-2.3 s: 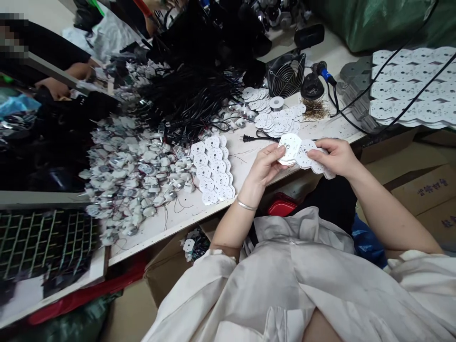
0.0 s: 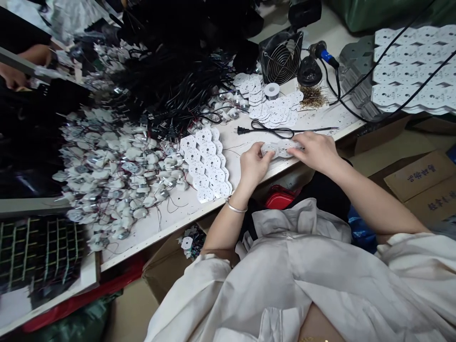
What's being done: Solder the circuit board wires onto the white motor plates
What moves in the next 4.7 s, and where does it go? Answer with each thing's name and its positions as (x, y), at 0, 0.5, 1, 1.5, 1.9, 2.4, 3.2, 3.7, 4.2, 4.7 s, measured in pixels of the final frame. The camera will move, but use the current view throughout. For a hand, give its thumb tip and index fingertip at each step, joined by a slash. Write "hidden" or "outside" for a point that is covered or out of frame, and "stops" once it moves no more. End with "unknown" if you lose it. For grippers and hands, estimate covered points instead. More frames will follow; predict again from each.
strip of white round plates: (281, 149) (314, 160) (308, 160) (319, 155) (308, 150) (318, 152) (276, 142) (289, 148) (280, 146) (296, 151)
small stack of white round plates: hidden hidden hidden hidden hidden (340, 154) (298, 99) (294, 100) stops
left hand: (271, 152)/(266, 145) (304, 166)/(295, 157) (302, 157)/(295, 155) (311, 155)/(302, 150) (298, 149)/(294, 146) (310, 150)/(305, 149) (273, 140)/(267, 141) (285, 147)/(281, 143) (279, 139)/(274, 143) (293, 144)/(288, 148)
right hand: (289, 150)/(291, 142) (337, 155)/(334, 156) (326, 151)/(325, 155) (336, 148)/(334, 153) (315, 149)/(320, 149) (333, 149)/(332, 151) (289, 102)/(297, 104) (292, 146)/(294, 150) (280, 143)/(285, 146) (298, 148)/(298, 153)

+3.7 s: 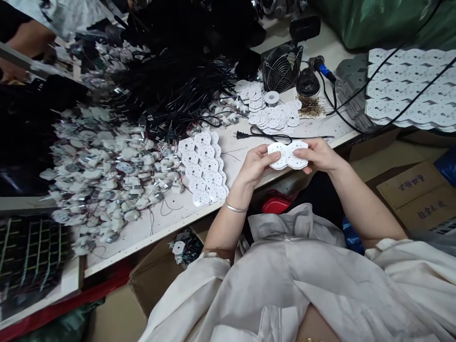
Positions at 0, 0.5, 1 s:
strip of white round plates: (288, 155) (279, 152) (294, 158)
left hand: (284, 153)/(280, 150) (278, 145)/(273, 149) (292, 151)/(286, 154)
right hand: (291, 153)/(293, 157) (279, 149)/(284, 152) (297, 155)/(296, 160)

